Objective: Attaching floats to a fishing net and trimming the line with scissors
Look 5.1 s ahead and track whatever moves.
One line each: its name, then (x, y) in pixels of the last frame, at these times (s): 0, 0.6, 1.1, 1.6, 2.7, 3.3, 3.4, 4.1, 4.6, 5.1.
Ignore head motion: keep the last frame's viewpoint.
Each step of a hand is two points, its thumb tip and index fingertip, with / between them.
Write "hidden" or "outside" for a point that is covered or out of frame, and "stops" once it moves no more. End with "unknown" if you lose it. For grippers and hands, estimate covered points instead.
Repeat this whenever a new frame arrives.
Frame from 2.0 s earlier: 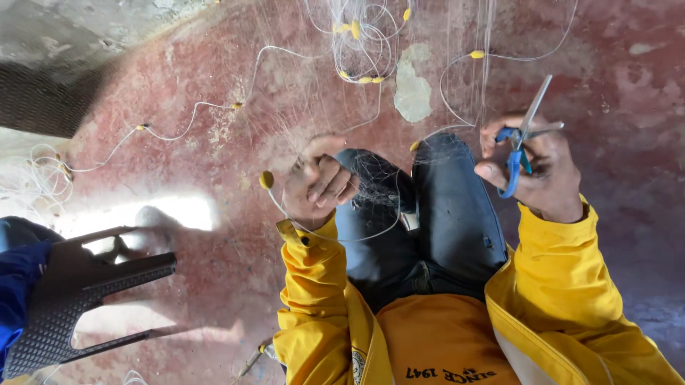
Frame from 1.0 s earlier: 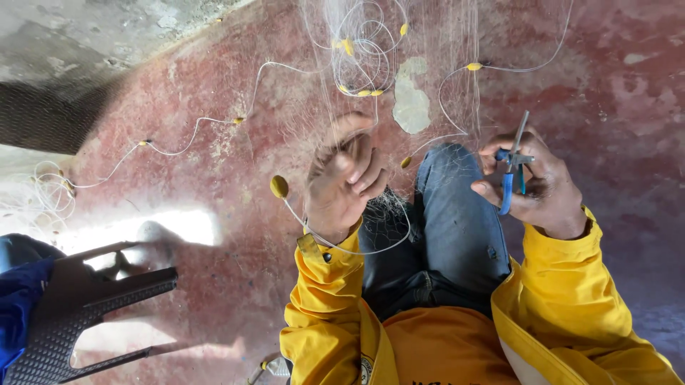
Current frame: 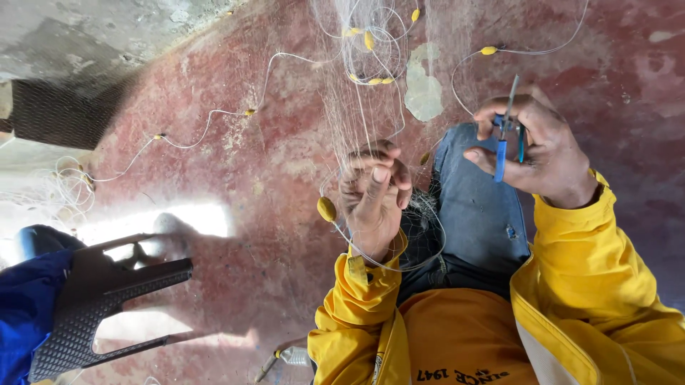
blue-handled scissors: (504, 130) (568, 172) (444, 191) (448, 188) (451, 182) (461, 184) (469, 185) (452, 241) (432, 235) (428, 233)
teal netting needle: (521, 144) (591, 188) (488, 209) (490, 207) (490, 202) (500, 204) (515, 205) (489, 248) (465, 240) (462, 237)
clear fishing net with yellow floats: (380, 171) (376, 180) (378, 193) (381, 192) (381, 191) (376, 185) (376, 184) (367, 172) (364, 176) (364, 178)
left hand: (383, 171)/(389, 167) (376, 190)/(375, 185) (388, 206)/(387, 198) (393, 213)/(399, 200) (393, 212)/(400, 201) (386, 197)/(380, 188) (382, 190)/(371, 186) (383, 168)/(365, 179) (371, 168)/(368, 174) (375, 173)/(373, 186)
right hand: (467, 151)/(480, 117) (509, 180)/(535, 153) (460, 183)/(443, 174) (462, 168)/(452, 161) (471, 159)/(452, 161) (442, 186)/(453, 165) (446, 198)/(465, 169) (441, 284)/(428, 247) (425, 269)/(415, 249) (423, 268)/(410, 245)

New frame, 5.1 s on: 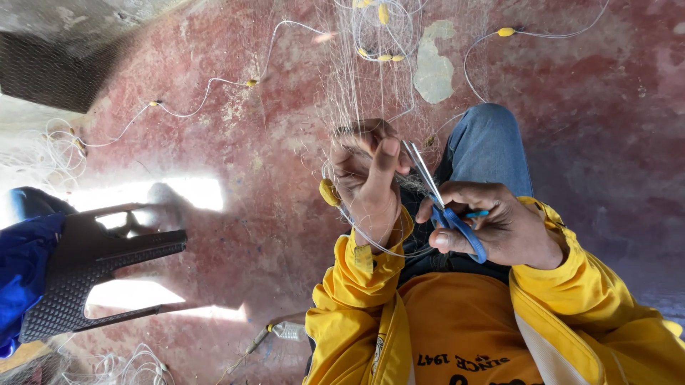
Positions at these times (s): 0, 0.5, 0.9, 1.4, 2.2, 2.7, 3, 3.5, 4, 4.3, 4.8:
blue-handled scissors: (441, 209) (440, 210) (443, 211) (443, 204) (436, 202) (436, 203) (438, 205) (510, 215) (495, 213) (496, 227) (501, 217)
teal netting needle: (477, 214) (482, 216) (486, 215) (483, 216) (481, 213) (478, 213) (483, 214) (554, 215) hidden hidden hidden
clear fishing net with yellow floats: (380, 144) (379, 147) (381, 150) (387, 149) (387, 148) (387, 148) (385, 148) (354, 140) (347, 138) (347, 139) (338, 140)
left hand: (393, 140)/(388, 154) (403, 152)/(385, 159) (407, 160)/(385, 155) (413, 162)/(388, 159) (416, 158)/(394, 155) (414, 159)/(392, 155) (411, 158)/(390, 156) (361, 145)/(354, 138) (344, 138)/(342, 132) (344, 138)/(339, 132) (335, 140)/(329, 134)
right hand: (433, 244)/(421, 220) (437, 246)/(426, 224) (444, 242)/(430, 222) (439, 239)/(428, 225) (432, 235)/(422, 219) (428, 235)/(420, 220) (437, 241)/(428, 224) (516, 248)/(501, 209) (488, 234)/(514, 226) (499, 240)/(519, 233) (501, 234)/(531, 229)

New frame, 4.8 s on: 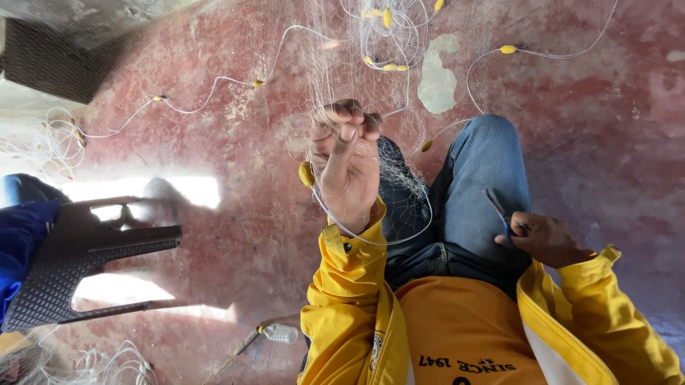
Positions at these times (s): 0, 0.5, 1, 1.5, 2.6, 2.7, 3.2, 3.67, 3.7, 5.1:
blue-handled scissors: (504, 218) (498, 226) (495, 217) (513, 236) (516, 235) (515, 236) (511, 257) stops
teal netting needle: hidden hidden hidden hidden hidden hidden (554, 209) (512, 162) (492, 153) (492, 77)
clear fishing net with yellow floats: (356, 128) (336, 132) (333, 133) (334, 133) (335, 131) (335, 135) (349, 143) (373, 152) (373, 153) (380, 150)
left hand: (353, 129)/(348, 122) (325, 128)/(321, 117) (329, 127)/(326, 119) (331, 126)/(325, 120) (333, 129)/(328, 121) (334, 131)/(330, 122) (349, 138)/(349, 129) (372, 152)/(379, 145) (373, 155)/(380, 147) (402, 145)/(384, 144)
right hand: (499, 240)/(529, 236) (502, 246)/(517, 245) (489, 230)/(511, 234) (513, 255)/(516, 220) (516, 242)/(523, 225) (515, 240)/(523, 225) (546, 212)/(538, 192) (531, 161)/(505, 150) (516, 153)/(491, 142) (508, 97)/(520, 40)

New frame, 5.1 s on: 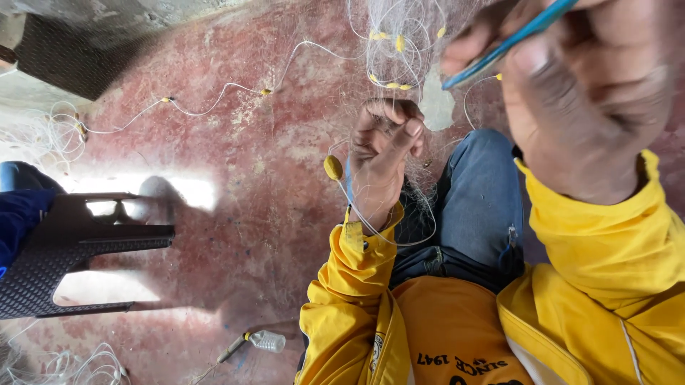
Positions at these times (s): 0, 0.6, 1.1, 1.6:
teal netting needle: (512, 41) (484, 86) (443, 170) (473, 155)
clear fishing net with yellow floats: (398, 130) (394, 132) (385, 146) (387, 141)
left hand: (418, 126)/(402, 125) (400, 130)/(382, 129) (390, 134)/(378, 131) (392, 130)/(379, 129)
right hand: (525, 54)/(534, 13) (472, 98)/(465, 97) (417, 156)/(396, 153) (426, 151)/(417, 147)

